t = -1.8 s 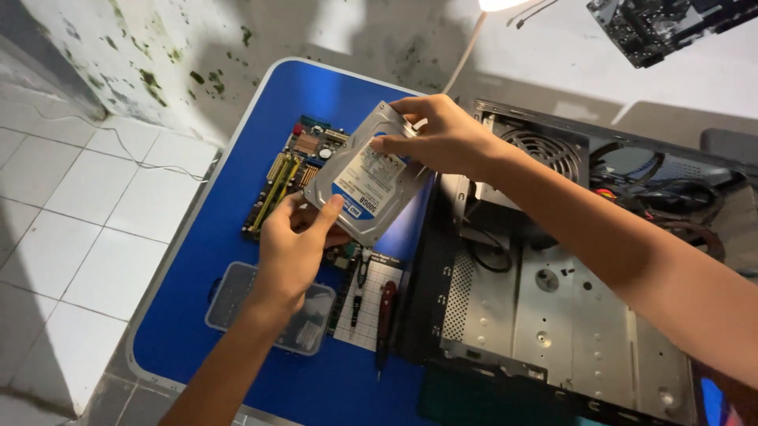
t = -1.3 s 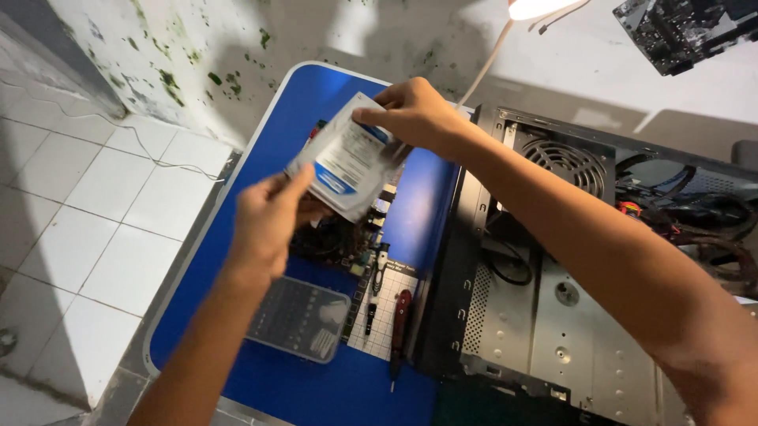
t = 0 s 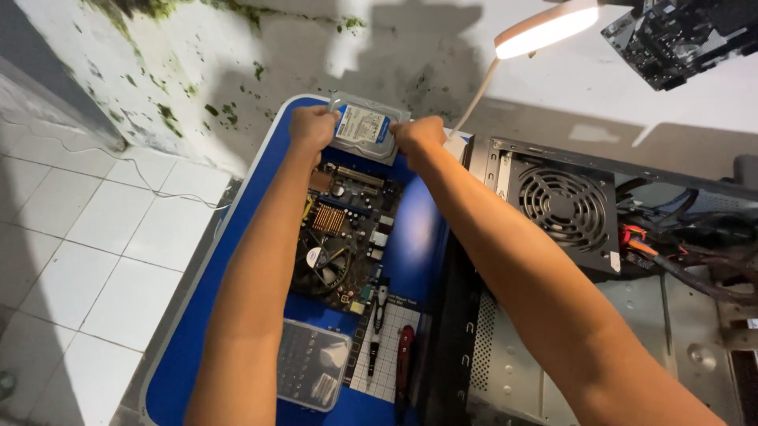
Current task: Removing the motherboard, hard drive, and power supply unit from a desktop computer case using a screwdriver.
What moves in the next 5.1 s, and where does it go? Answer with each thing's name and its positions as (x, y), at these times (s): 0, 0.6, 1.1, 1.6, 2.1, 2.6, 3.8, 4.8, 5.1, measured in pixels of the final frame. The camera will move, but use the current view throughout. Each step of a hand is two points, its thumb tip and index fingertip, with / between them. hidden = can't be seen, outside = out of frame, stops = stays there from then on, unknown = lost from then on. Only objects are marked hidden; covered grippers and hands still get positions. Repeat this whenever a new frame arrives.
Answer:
silver hard drive with blue label: (365, 128) (362, 136) (359, 142) (352, 138) stops
left hand: (342, 116)/(336, 113) (339, 124)/(337, 125) (341, 129)/(334, 130) (352, 135)/(329, 123) (531, 226)/(543, 187) (568, 216)/(554, 178) (535, 185)/(523, 172) (532, 166)/(537, 153) (496, 201)/(509, 164)
right hand: (390, 137)/(400, 139) (396, 150)/(401, 155) (398, 163)/(405, 154) (356, 133)/(375, 136) (620, 201)/(614, 206) (620, 212)/(625, 211) (579, 193)/(577, 212) (615, 208)/(624, 218) (615, 213)/(619, 227)

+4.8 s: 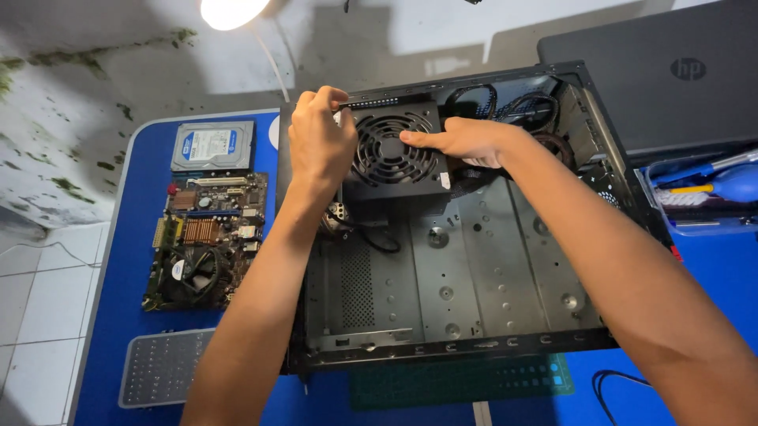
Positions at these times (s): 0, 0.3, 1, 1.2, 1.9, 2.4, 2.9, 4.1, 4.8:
black power supply unit with fan grille: (392, 154) (394, 156) (396, 156) (398, 157) (404, 156) (408, 160) (411, 161) (412, 161) (414, 166)
black power cord with plug: (365, 233) (365, 233) (365, 233) (365, 233) (353, 215) (355, 219) (357, 217) (358, 215) (361, 220)
left hand: (344, 115)/(343, 101) (326, 158)/(329, 120) (331, 201)/(337, 125) (327, 201)/(339, 127) (352, 213)/(345, 196) (359, 215)/(358, 202) (360, 218)/(360, 203) (361, 221)/(358, 210) (377, 229)/(360, 220)
right hand: (415, 127)/(450, 132) (416, 132)/(447, 141) (401, 125)/(440, 138) (392, 123)/(442, 141) (403, 123)/(445, 143) (415, 123)/(448, 140) (415, 127)/(441, 147) (417, 126)/(444, 153) (411, 128)/(437, 153)

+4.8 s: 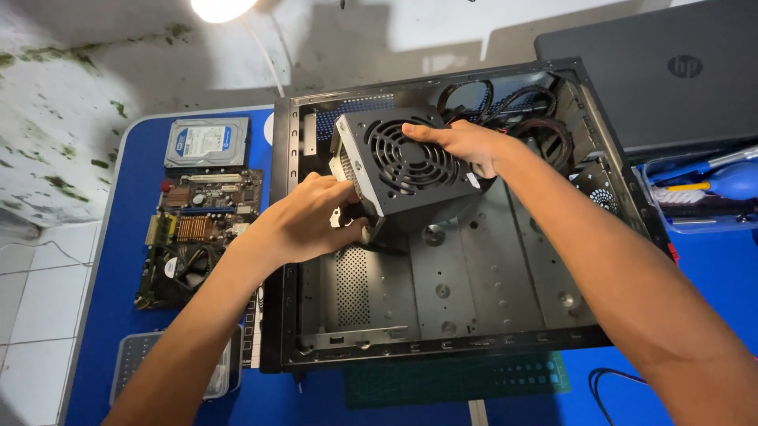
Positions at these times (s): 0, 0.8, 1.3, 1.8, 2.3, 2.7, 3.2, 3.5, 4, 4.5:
black power cord with plug: (355, 218) (351, 216) (350, 220) (350, 217) (353, 217) (367, 200) (367, 210) stops
left hand: (371, 226)/(355, 218) (365, 224)/(349, 215) (375, 231)/(357, 221) (369, 226)/(352, 217) (376, 232)/(359, 222) (372, 223)/(355, 200) (351, 130)/(335, 160) (378, 124)/(354, 156) (389, 145)/(337, 167) (394, 140)/(342, 161)
right hand: (405, 124)/(432, 150) (396, 126)/(423, 147) (400, 132)/(422, 148) (397, 127)/(415, 145) (404, 134)/(420, 149) (405, 126)/(421, 145) (411, 124)/(426, 148) (412, 123)/(430, 148) (394, 127)/(415, 157) (411, 112)/(437, 141)

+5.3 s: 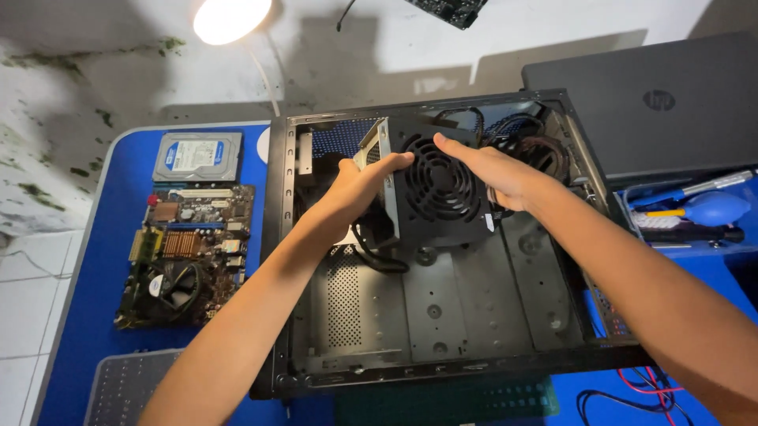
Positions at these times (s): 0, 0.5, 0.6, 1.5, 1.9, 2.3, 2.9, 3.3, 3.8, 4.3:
black power supply unit with fan grille: (432, 183) (432, 187) (431, 186) (423, 191) (420, 189) (420, 188) (419, 191) (421, 188) (417, 189) (418, 195)
left hand: (404, 158)/(356, 173) (408, 163)/(360, 174) (412, 163)/(362, 172) (398, 177)/(351, 177) (374, 239)/(370, 225) (358, 238)/(357, 234) (374, 239)/(368, 229) stops
right hand: (424, 127)/(464, 155) (427, 161)/(462, 106) (411, 217)/(428, 96) (412, 260)/(387, 138) (416, 254)/(386, 142) (411, 255)/(387, 148) (413, 258)/(381, 156) stops

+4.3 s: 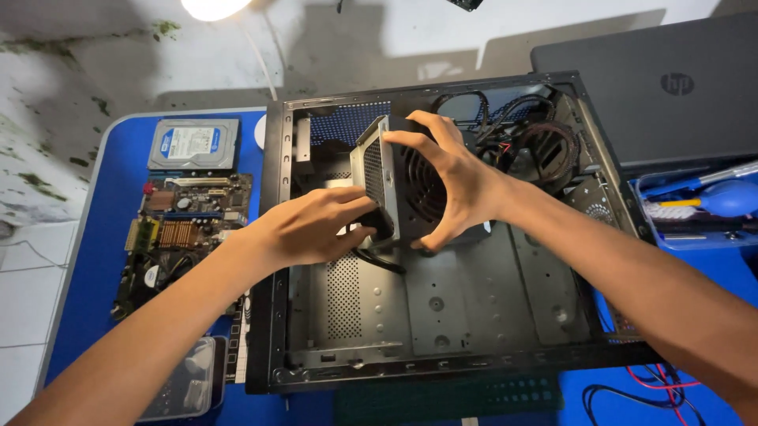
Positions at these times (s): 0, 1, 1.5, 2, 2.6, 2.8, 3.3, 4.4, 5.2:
black power supply unit with fan grille: (420, 182) (419, 178) (418, 180) (417, 181) (418, 181) (424, 181) (423, 180) (418, 166) (415, 168)
black power cord with plug: (373, 226) (357, 217) (348, 241) stops
left hand: (370, 230)/(367, 222) (361, 226)/(353, 215) (334, 221)/(325, 212) (333, 203)/(333, 192) (412, 161)/(357, 173) (412, 164)/(358, 174) (400, 162)/(344, 171) (418, 168)/(368, 173) (371, 186)/(341, 174)
right hand: (419, 250)/(381, 141) (416, 251)/(386, 137) (415, 252)/(384, 139) (409, 250)/(381, 138) (400, 250)/(381, 123) (413, 164)/(407, 117) (439, 148)/(452, 182) (385, 255)/(395, 235) (396, 230)/(406, 214)

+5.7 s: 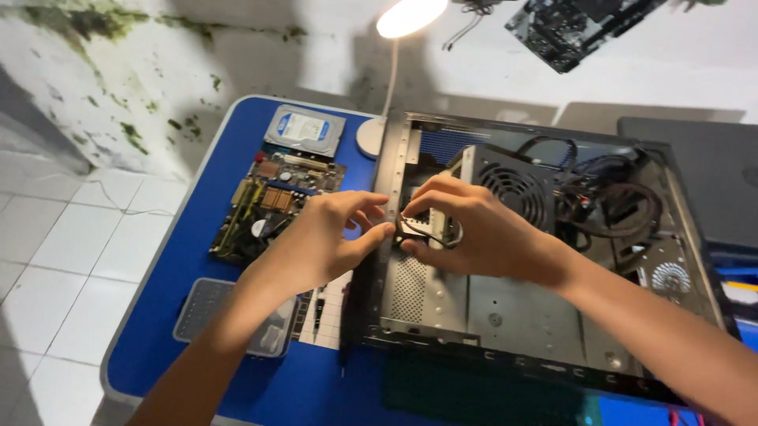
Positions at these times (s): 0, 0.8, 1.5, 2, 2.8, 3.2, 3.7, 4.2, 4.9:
black power supply unit with fan grille: (507, 195) (507, 195) (507, 195) (507, 195) (507, 195) (504, 207) (505, 208) (513, 210) (513, 210)
white and black precision screwdriver: (320, 303) (320, 303) (313, 268) (307, 235) (592, 164) (577, 139) (549, 134) (543, 136) (534, 132)
left hand: (391, 227)/(390, 204) (332, 284)/(312, 274) (327, 285)/(319, 264) (298, 233)/(300, 241) (501, 153)/(466, 135) (473, 141)/(447, 173) (460, 148)/(461, 163) (467, 150)/(473, 145) (490, 164)/(500, 155)
right hand: (406, 248)/(405, 220) (321, 274)/(324, 266) (326, 272)/(335, 261) (299, 232)/(331, 220) (571, 158)/(573, 175) (568, 132)/(561, 149) (528, 131)/(531, 145) (529, 136)/(530, 142) (512, 133)/(526, 130)

